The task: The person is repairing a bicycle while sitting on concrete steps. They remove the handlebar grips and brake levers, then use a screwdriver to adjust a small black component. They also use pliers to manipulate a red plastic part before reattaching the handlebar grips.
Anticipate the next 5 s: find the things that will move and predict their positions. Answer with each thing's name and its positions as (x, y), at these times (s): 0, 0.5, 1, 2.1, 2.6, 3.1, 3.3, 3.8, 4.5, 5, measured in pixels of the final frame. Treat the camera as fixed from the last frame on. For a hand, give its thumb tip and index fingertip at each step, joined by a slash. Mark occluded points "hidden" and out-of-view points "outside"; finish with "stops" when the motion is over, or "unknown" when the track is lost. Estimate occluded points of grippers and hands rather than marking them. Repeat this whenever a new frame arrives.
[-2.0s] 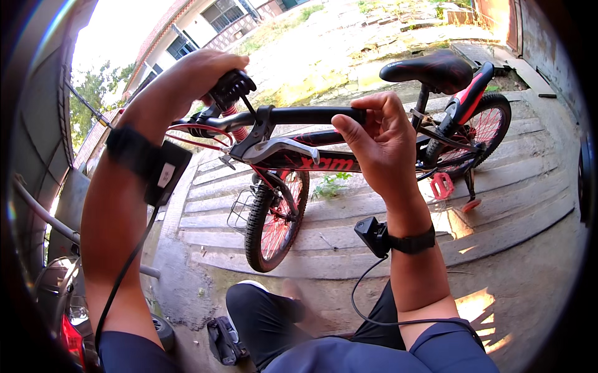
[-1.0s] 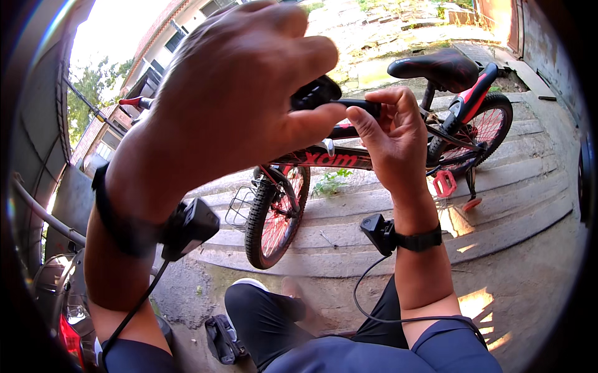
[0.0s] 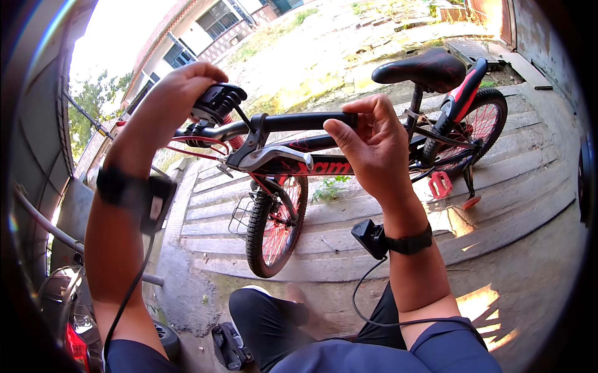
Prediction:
black folding hex multi-tool: (219, 101) (220, 133) (284, 90) (210, 121) (279, 110) (258, 93) (255, 88) (210, 108) (240, 130) (219, 114)
black and red bicycle: (332, 164) (328, 165) (307, 170) (328, 166) (324, 169) (332, 160) (327, 165) (326, 165) (318, 168) (311, 169)
left hand: (211, 83)/(224, 86) (202, 174)/(201, 122) (307, 115)/(294, 74) (196, 147)/(191, 121) (276, 183)/(282, 114) (321, 73)/(304, 70) (296, 66)/(277, 75) (197, 84)/(212, 89) (244, 185)/(241, 119) (309, 96)/(298, 78)
right hand: (328, 124)/(346, 113) (329, 122)/(348, 112) (311, 129)/(330, 119) (330, 125)/(349, 115) (335, 124)/(353, 112) (336, 128)/(354, 116) (327, 132)/(347, 120) (328, 126)/(345, 116) (336, 121)/(355, 109) (315, 137)/(337, 125)

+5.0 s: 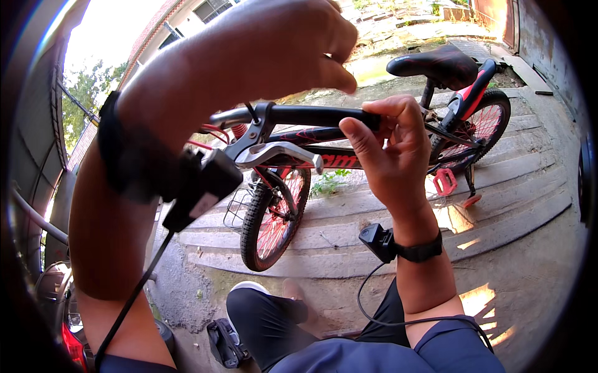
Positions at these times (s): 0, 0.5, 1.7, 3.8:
black folding hex multi-tool: (240, 92) (222, 84) (271, 117) (231, 75)
left hand: (348, 78)/(334, 58) (229, 62)/(242, 64) (274, 123)/(268, 72) (245, 44)/(255, 48)
right hand: (345, 124)/(369, 112) (348, 120)/(370, 111) (358, 116)/(378, 104) (357, 117)/(378, 108)

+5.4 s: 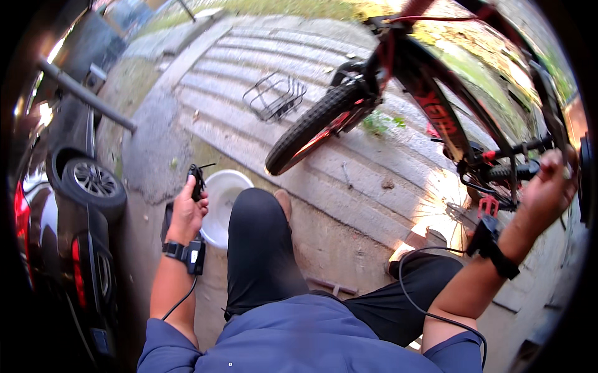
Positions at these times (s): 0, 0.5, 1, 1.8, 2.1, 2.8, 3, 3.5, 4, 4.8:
black folding hex multi-tool: (195, 182) (231, 226) (242, 224) hidden hidden hidden hidden hidden hidden hidden
black and red bicycle: (439, 117) (448, 116) (455, 115) (475, 119) (506, 134) (517, 143) (518, 144) (516, 150) (535, 140) (529, 155)
silver and black brake lever: (564, 147) (564, 147) (564, 147) (564, 147) (547, 107) (528, 107) (525, 107) (541, 132) (518, 101) (527, 114)
left hand: (190, 176)/(199, 186) (227, 221)/(235, 227) (238, 231)/(247, 234) (450, 25)/(452, 47) (532, 53)/(527, 82) (497, 61)/(504, 44) (489, 59)/(501, 59) (503, 70)/(510, 80) (468, 38)/(494, 61) (482, 47)/(504, 63)

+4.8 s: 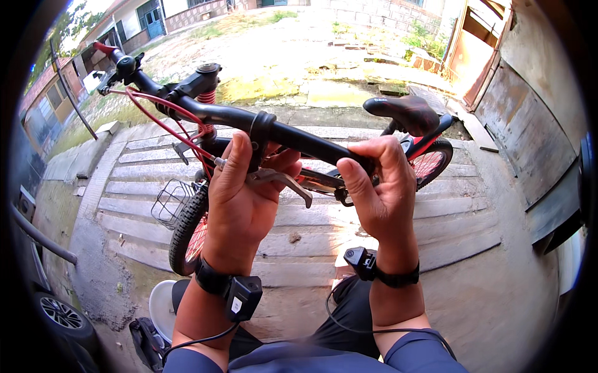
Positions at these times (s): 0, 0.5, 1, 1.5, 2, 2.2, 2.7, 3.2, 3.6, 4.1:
black and red bicycle: (318, 177) (289, 185) (244, 182) (242, 174) (240, 182) (245, 187) (258, 189) (208, 138) (199, 107) (203, 89)
silver and black brake lever: (260, 170) (241, 171) (174, 186) (166, 169) (156, 164) (158, 165) (155, 155) (107, 148) (122, 172) (141, 171)
left hand: (231, 134)/(262, 125) (216, 130)/(249, 136) (147, 148)/(176, 157) (149, 164)/(167, 147) (167, 193)/(149, 147) (168, 190)/(149, 144) (164, 178)/(153, 137) (93, 169)/(117, 138) (101, 155)/(134, 147) (129, 137)/(145, 163)
right hand: (338, 158)/(356, 150) (357, 120)/(366, 107) (220, 118)/(165, 86) (159, 124)/(138, 111) (153, 117)/(132, 109) (154, 116)/(135, 109) (158, 111)/(143, 101) (142, 109)/(132, 94) (158, 121)/(136, 100) (163, 117)/(140, 111)

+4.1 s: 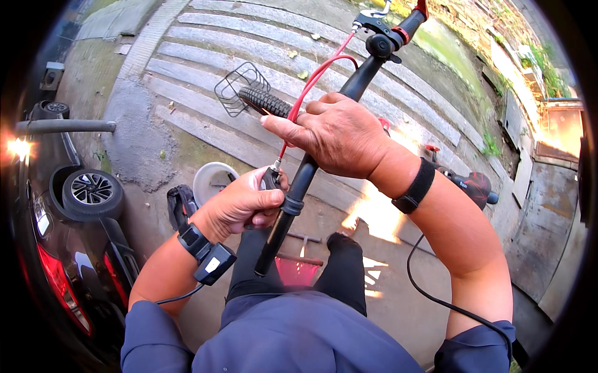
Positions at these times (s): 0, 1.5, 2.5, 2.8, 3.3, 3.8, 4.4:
black and red bicycle: (360, 145) (346, 143) (338, 148) (337, 150) (331, 149) (328, 143) (317, 140)
silver and black brake lever: (274, 186) (257, 196) (245, 205) (250, 210) (244, 210) (241, 222) (249, 215)
left hand: (280, 192)/(282, 187) (271, 199)/(266, 192) (266, 214)/(254, 200) (255, 211)/(259, 206) (259, 218)/(257, 208) (259, 231)/(252, 218) (254, 220)/(260, 218)
right hand: (304, 137)/(274, 120) (295, 124)/(251, 109) (292, 126)/(247, 107) (290, 130)/(244, 113) (293, 123)/(249, 105) (299, 124)/(251, 101) (317, 110)/(293, 81)

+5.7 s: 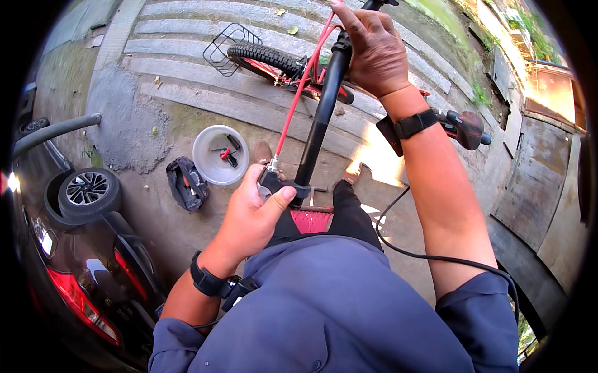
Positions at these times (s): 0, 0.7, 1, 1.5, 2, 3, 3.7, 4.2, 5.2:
black and red bicycle: (341, 86) (348, 84) (349, 81) (348, 83) (349, 83) (348, 81) (353, 81) (351, 79) (348, 79)
silver and black brake lever: (274, 184) (279, 186) (270, 186) (271, 189) (274, 185) (274, 190) (290, 189) (261, 174) (280, 193)
left hand: (293, 190)/(281, 181) (287, 191)/(291, 183) (286, 192)/(279, 185) (287, 196)/(280, 188) (281, 190)/(285, 187) (271, 195)/(291, 190) (297, 160)/(295, 173) (266, 151)/(256, 154) (282, 166)/(284, 181)
right hand: (347, 43)/(333, 5) (354, 41)/outside (358, 40)/outside (354, 42)/(342, 2) (357, 41)/(346, 4) (352, 46)/(334, 4) (354, 39)/(342, 1) (361, 39)/outside (346, 46)/outside

